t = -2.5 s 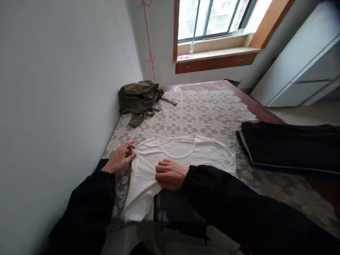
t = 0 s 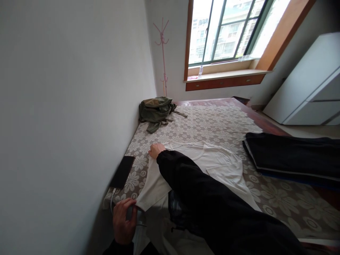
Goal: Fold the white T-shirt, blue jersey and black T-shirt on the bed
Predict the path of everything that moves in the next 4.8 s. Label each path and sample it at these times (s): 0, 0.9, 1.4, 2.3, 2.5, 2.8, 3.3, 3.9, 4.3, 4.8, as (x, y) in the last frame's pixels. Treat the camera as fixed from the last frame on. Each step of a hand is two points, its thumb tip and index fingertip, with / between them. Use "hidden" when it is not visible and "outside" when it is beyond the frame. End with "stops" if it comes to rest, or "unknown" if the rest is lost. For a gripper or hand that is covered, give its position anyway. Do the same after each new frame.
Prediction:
white T-shirt with dark print: (162, 181) (159, 182) (161, 183) (159, 185) (160, 185) (159, 185) (176, 195) (192, 187) (192, 186) (195, 188)
left hand: (134, 206)/(136, 203) (131, 208)/(133, 206) (133, 206)/(133, 206) (137, 202)/(136, 206) (135, 199)/(133, 203) (127, 200)/(126, 201) (166, 192)/(164, 174) (163, 178)/(164, 166) (162, 164)/(160, 152) (204, 172)/(207, 166)
right hand: (150, 151)/(152, 152) (148, 148)/(149, 150) (151, 150)/(150, 151) (152, 153)/(146, 151) (152, 152)/(146, 150) (151, 152)/(146, 149) (151, 157)/(149, 143) (248, 194)/(241, 181) (239, 199)/(236, 182) (240, 212)/(241, 199)

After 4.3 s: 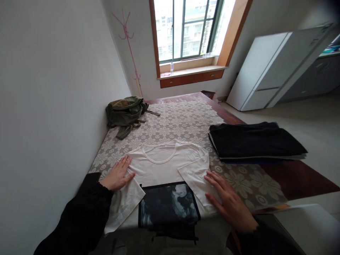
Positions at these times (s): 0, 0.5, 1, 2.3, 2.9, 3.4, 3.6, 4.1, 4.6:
white T-shirt with dark print: (165, 191) (167, 194) (175, 200) (170, 196) (169, 196) (167, 194) (168, 195) (168, 194) (164, 194)
left hand: (133, 174)/(131, 160) (174, 175)/(178, 167) (210, 156)/(202, 155) (191, 175)/(184, 174) (186, 181)/(183, 175) (186, 181)/(182, 179) (185, 180)/(181, 179) (185, 176)/(181, 173) (185, 182)/(189, 178)
right hand: (207, 194)/(203, 178) (208, 208)/(208, 195) (215, 215)/(208, 211) (224, 201)/(218, 197) (220, 173)/(208, 167) (202, 148)/(197, 150) (201, 149)/(199, 150) (199, 150)/(199, 149) (207, 181)/(209, 181)

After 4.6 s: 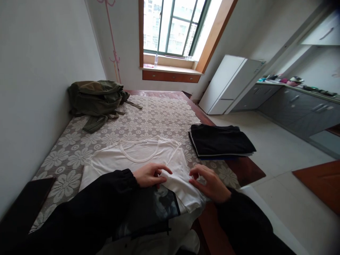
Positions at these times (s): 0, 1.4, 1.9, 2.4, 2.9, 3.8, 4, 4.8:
white T-shirt with dark print: (146, 197) (151, 201) (151, 201) (152, 202) (158, 201) (160, 205) stops
left hand: (170, 181)/(172, 176) (183, 188)/(174, 185) (178, 187)/(172, 183) (174, 184)/(171, 179) (184, 147)/(179, 148) (182, 146)/(181, 144) (185, 158)/(185, 154) (182, 155)/(183, 144)
right hand: (189, 179)/(191, 178) (214, 200)/(212, 199) (213, 201)/(206, 197) (213, 208)/(206, 204) (208, 203)/(210, 201) (213, 202)/(213, 198) (202, 190)/(193, 184) (183, 176)/(181, 165)

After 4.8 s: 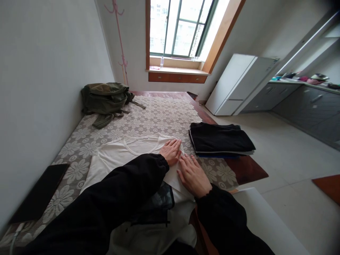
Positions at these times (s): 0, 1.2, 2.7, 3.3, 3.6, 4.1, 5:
white T-shirt with dark print: (158, 195) (148, 193) (143, 188) (144, 187) (144, 186) (144, 171) (148, 177)
left hand: (180, 151)/(182, 141) (164, 172)/(163, 159) (110, 170)/(105, 159) (95, 154)/(99, 153) (97, 154)/(99, 156) (90, 153)/(99, 153) (97, 150)/(99, 152)
right hand: (179, 170)/(179, 160) (176, 159)/(176, 148) (166, 165)/(171, 152) (166, 165)/(170, 153) (166, 165)/(170, 153) (124, 196)/(129, 192) (120, 188)/(124, 191)

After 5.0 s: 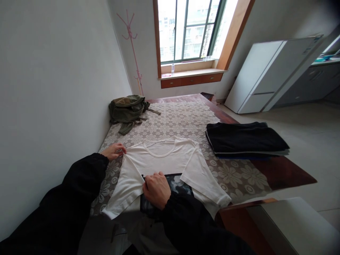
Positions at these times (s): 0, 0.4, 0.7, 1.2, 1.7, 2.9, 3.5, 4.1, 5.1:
white T-shirt with dark print: (167, 177) (168, 177) (168, 180) (164, 182) (166, 183) (165, 186) (165, 186) (165, 186) (165, 188)
left hand: (124, 153)/(125, 155) (126, 153)/(126, 151) (126, 159)/(128, 153) (127, 188)/(130, 172) (131, 161)/(130, 153) (139, 189)/(138, 169) (139, 189)/(138, 169) (140, 190)/(138, 169) (109, 212)/(111, 196)
right hand: (144, 184)/(147, 187) (144, 184)/(148, 188) (144, 184)/(146, 183) (135, 199)/(131, 186) (136, 200)/(129, 187) (205, 200)/(201, 190) (217, 200)/(213, 202) (224, 202)/(219, 198) (231, 200)/(228, 196)

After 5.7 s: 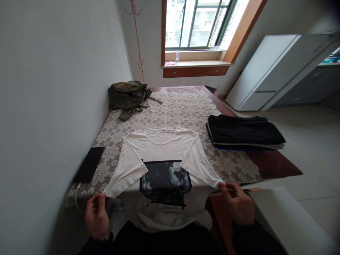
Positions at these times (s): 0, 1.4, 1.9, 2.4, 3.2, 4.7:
left hand: (102, 195)/(101, 195) (110, 195)/(109, 191) (107, 192)/(104, 189) stops
right hand: (220, 185)/(224, 187) (217, 183)/(219, 180) (222, 181)/(222, 182) (221, 180)/(223, 181) (227, 186)/(225, 182) (209, 192)/(207, 182)

